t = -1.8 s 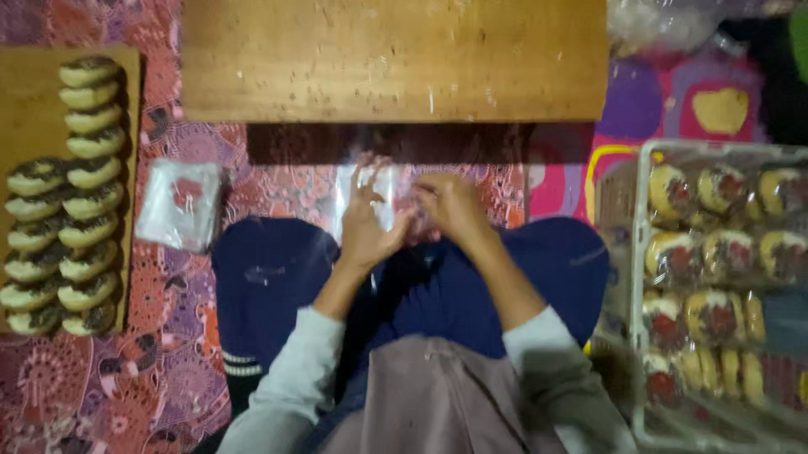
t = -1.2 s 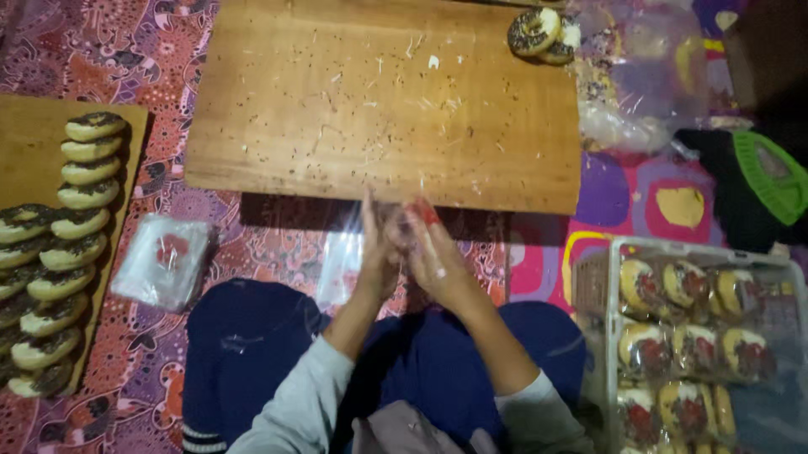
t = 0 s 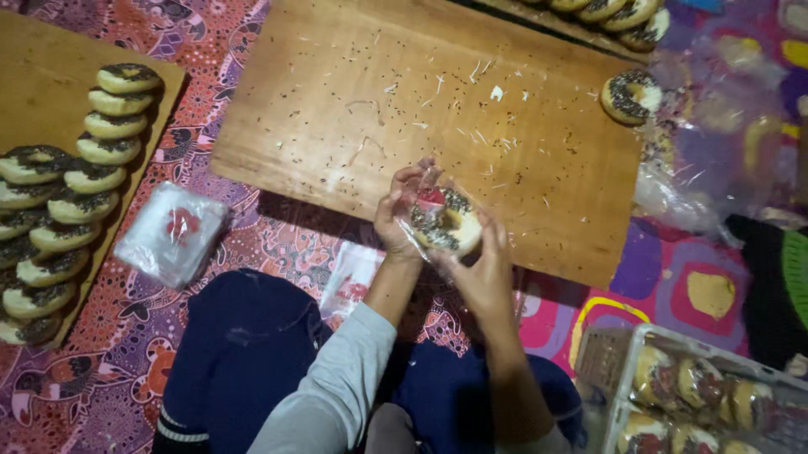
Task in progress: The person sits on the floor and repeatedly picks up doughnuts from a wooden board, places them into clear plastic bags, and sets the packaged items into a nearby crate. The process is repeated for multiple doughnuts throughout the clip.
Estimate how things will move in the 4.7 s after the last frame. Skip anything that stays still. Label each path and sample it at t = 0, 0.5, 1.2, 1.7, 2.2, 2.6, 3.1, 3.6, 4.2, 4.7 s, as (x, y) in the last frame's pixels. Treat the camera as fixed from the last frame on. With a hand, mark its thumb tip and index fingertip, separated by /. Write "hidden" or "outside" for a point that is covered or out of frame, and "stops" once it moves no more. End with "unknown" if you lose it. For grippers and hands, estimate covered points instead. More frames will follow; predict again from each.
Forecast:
chocolate sprinkle and cheese doughnut: (447, 222) (406, 271) (212, 439) (246, 427) (262, 409) (260, 395) (259, 380) (271, 380) (369, 327) (409, 329)
clear plastic bag with red logo: (434, 217) (419, 246) (268, 384) (286, 385) (295, 377) (286, 369) (275, 360) (282, 363) (373, 323) (411, 329)
left hand: (387, 191)/(410, 169) (428, 324)/(420, 302) (225, 371)/(235, 365) (246, 377)/(256, 367) (252, 380)/(265, 371) (268, 380)/(276, 368) (239, 390)/(225, 362) (223, 366)/(235, 366) (330, 331)/(329, 323) (365, 275)/(365, 271)
right hand: (437, 256)/(474, 213) (417, 286)/(450, 252) (244, 392)/(242, 379) (320, 329)/(317, 304) (352, 317)/(351, 295) (287, 370)/(275, 349) (296, 383)/(293, 353) (287, 340)/(288, 345) (383, 312)/(388, 300) (396, 278)/(417, 261)

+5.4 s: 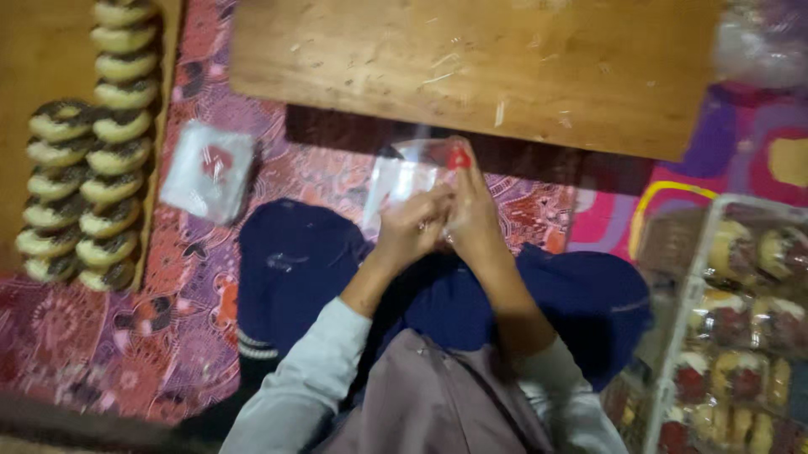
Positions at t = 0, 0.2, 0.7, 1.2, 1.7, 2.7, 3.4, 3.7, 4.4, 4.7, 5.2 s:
chocolate sprinkle and cheese doughnut: hidden hidden outside (649, 30) (482, 171) (563, 103) (555, 104) (555, 104) (555, 104) (539, 117) (441, 185)
clear plastic bag with red logo: (441, 177) (464, 169) (444, 126) (447, 89) (415, 121) (440, 173) (424, 204) (450, 215) (449, 165) (437, 159) (433, 170)
left hand: (442, 206)/(438, 198) (453, 177)/(434, 145) (405, 83)/(414, 72) (390, 62)/(423, 54) (373, 124)/(386, 88) (421, 181)/(431, 181) (411, 198)/(394, 166) (443, 215)/(442, 206) (398, 132)/(402, 120) (377, 128)/(393, 120) (416, 166)/(439, 132)
right hand: (447, 201)/(454, 160) (458, 192)/(466, 151) outside (636, 72)/(670, 11) (459, 206)/(507, 143) (543, 111)/(597, 76) (452, 211)/(450, 204) (461, 226)/(461, 198) (533, 126)/(601, 65) (525, 138)/(566, 103) (433, 198)/(469, 148)

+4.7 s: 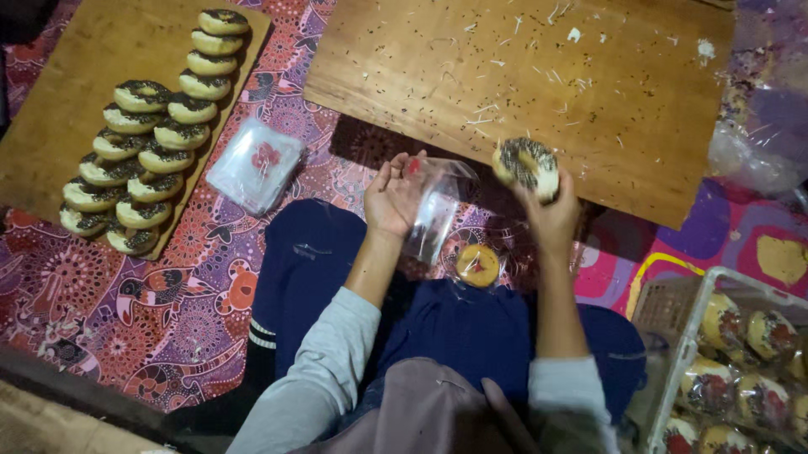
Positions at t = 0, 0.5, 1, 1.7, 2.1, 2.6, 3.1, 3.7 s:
chocolate sprinkle and cheese doughnut: (526, 169) (439, 206) (426, 232) (297, 340) (311, 329) (321, 319) (311, 300) (355, 288)
clear plastic bag with red logo: (434, 195) (431, 200) (435, 223) (319, 321) (331, 314) (332, 305) (323, 295) (357, 287)
left hand: (386, 160)/(401, 156) (417, 194)/(441, 170) (448, 290)/(450, 274) (304, 287)/(314, 279) (307, 297)/(315, 288) (273, 283)/(312, 277) (291, 294)/(295, 307) (330, 308)/(326, 319)
right hand: (513, 188)/(550, 166) (428, 223)/(466, 183) (433, 239)/(459, 197) (314, 308)/(309, 297) (387, 264)/(384, 238) (355, 280)/(339, 282) (349, 269)/(360, 281) (390, 277)/(405, 253)

